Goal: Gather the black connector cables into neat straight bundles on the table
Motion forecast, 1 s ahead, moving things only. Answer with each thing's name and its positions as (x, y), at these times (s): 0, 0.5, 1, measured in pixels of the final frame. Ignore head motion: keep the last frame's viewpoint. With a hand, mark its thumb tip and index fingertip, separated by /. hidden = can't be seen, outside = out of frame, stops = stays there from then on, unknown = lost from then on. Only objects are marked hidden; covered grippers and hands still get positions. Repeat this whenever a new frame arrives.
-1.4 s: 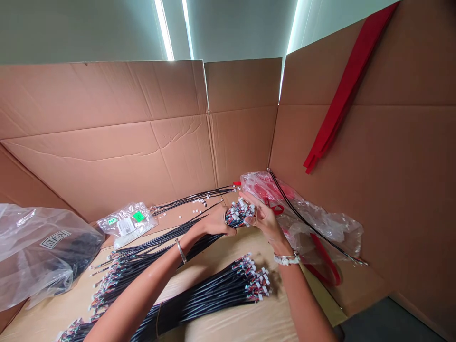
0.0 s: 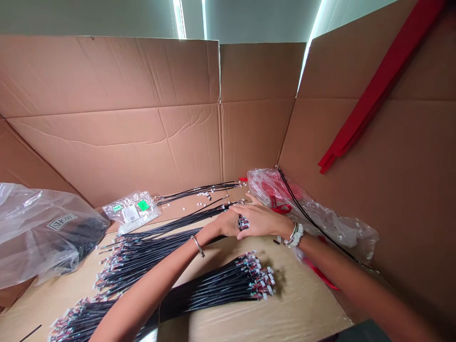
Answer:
left hand: (246, 237)/(255, 212) (245, 234)/(252, 223) (223, 205)/(224, 209)
right hand: (239, 240)/(227, 210) (239, 230)/(233, 213) (237, 225)/(231, 208)

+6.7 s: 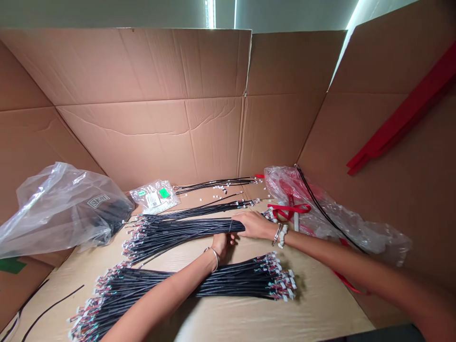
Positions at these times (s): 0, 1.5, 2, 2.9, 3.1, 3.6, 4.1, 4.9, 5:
black cable bundle with white band: (199, 227) (194, 233) (206, 235) (209, 239) (210, 237) (212, 238) (210, 238) (198, 246) (198, 246)
left hand: (233, 229)/(231, 230) (223, 227)/(221, 230) (174, 238)/(171, 239) (179, 247)/(179, 248) (197, 241)/(198, 242) (195, 248)/(198, 235) (179, 247)/(183, 239) (148, 233)/(147, 235) (144, 231)/(143, 234)
right hand: (236, 233)/(231, 226) (241, 234)/(237, 229) (247, 235)/(240, 230) (256, 236)/(245, 229) (254, 234)/(244, 229) (255, 238)/(247, 231) (249, 241)/(239, 234) (185, 224)/(181, 226) (185, 219)/(179, 222)

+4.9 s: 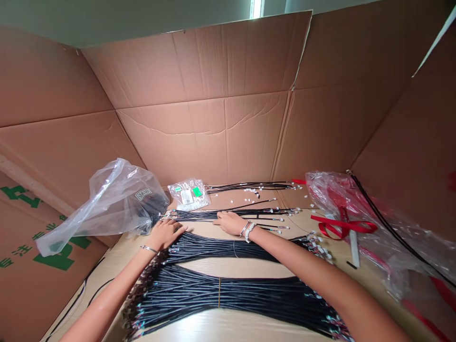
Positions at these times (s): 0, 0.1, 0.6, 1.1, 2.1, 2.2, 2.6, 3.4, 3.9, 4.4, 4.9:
black cable bundle with white band: (234, 249) (234, 249) (231, 248) (235, 235) (237, 238) (237, 238) (237, 238) (237, 238) (236, 236) (236, 232) (228, 229)
black cable bundle with yellow band: (220, 293) (220, 293) (220, 293) (220, 293) (240, 275) (240, 275) (236, 274) stops
left hand: (185, 228)/(183, 229) (181, 226)/(179, 228) (201, 263)/(205, 236) (203, 242)/(205, 227) (240, 294)/(227, 269) (240, 292)/(227, 267) (235, 290)/(226, 263) (234, 290)/(227, 264) (230, 278)/(227, 262) (229, 256)/(231, 258) (196, 217)/(197, 217)
right hand: (220, 224)/(214, 225) (219, 219)/(212, 221) (248, 265)/(234, 243) (253, 242)/(248, 227) (264, 293)/(266, 268) (257, 285)/(263, 268) (254, 279)/(261, 268) (253, 279)/(260, 268) (257, 247)/(248, 228) (254, 245)/(249, 240) unknown

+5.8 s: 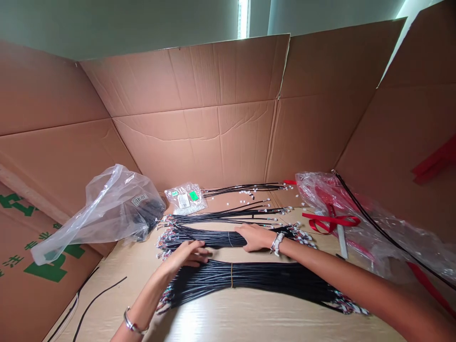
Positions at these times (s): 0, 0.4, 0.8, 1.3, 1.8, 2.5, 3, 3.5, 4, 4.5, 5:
small bunch of loose black cables: (228, 216) (228, 216) (228, 216) (226, 215) (228, 201) (224, 206) (222, 212) (220, 216) (216, 214) (221, 219) (221, 220)
left hand: (205, 242)/(204, 247) (213, 234)/(211, 228) (223, 243)/(219, 231) (223, 243)/(219, 232) (217, 234)/(214, 225) (205, 208)/(203, 200) (211, 210)/(203, 203) (182, 202)/(180, 193) (154, 209)/(163, 197) (149, 207)/(158, 215) (157, 211)/(155, 209)
right hand: (246, 249)/(238, 237) (233, 220)/(231, 218) (218, 217)/(215, 212) (215, 213)/(215, 212) (221, 202)/(220, 204) (235, 207)/(230, 208) (229, 211)/(227, 212) (232, 217)/(231, 218) (235, 213)/(230, 211) (226, 220)/(226, 220) (218, 224)/(221, 226)

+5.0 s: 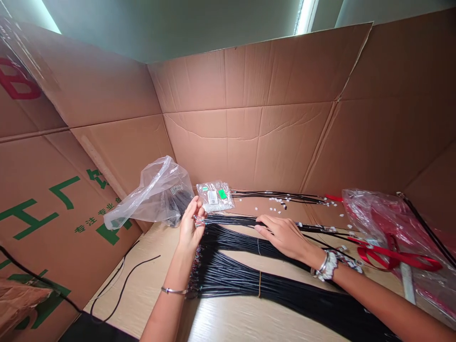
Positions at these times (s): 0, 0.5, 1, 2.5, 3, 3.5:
small bunch of loose black cables: (266, 223) (266, 206) (258, 219) (260, 208) (259, 218) (261, 220)
left hand: (199, 201)/(197, 198) (192, 201)/(195, 201) (196, 213)/(198, 211) (198, 206)/(198, 204) (219, 227)/(220, 225) (216, 228)/(219, 224)
right hand: (257, 226)/(258, 228) (249, 205)/(247, 207) unknown

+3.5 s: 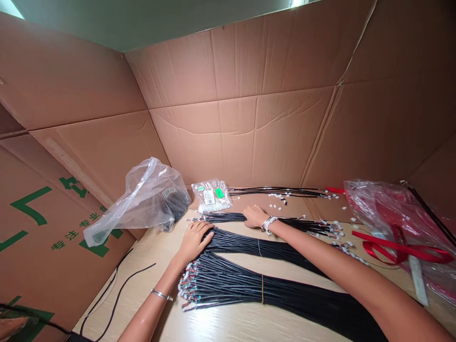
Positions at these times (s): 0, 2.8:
small bunch of loose black cables: (261, 219) (271, 278)
right hand: (245, 221)/(242, 223) (257, 283)/(256, 278)

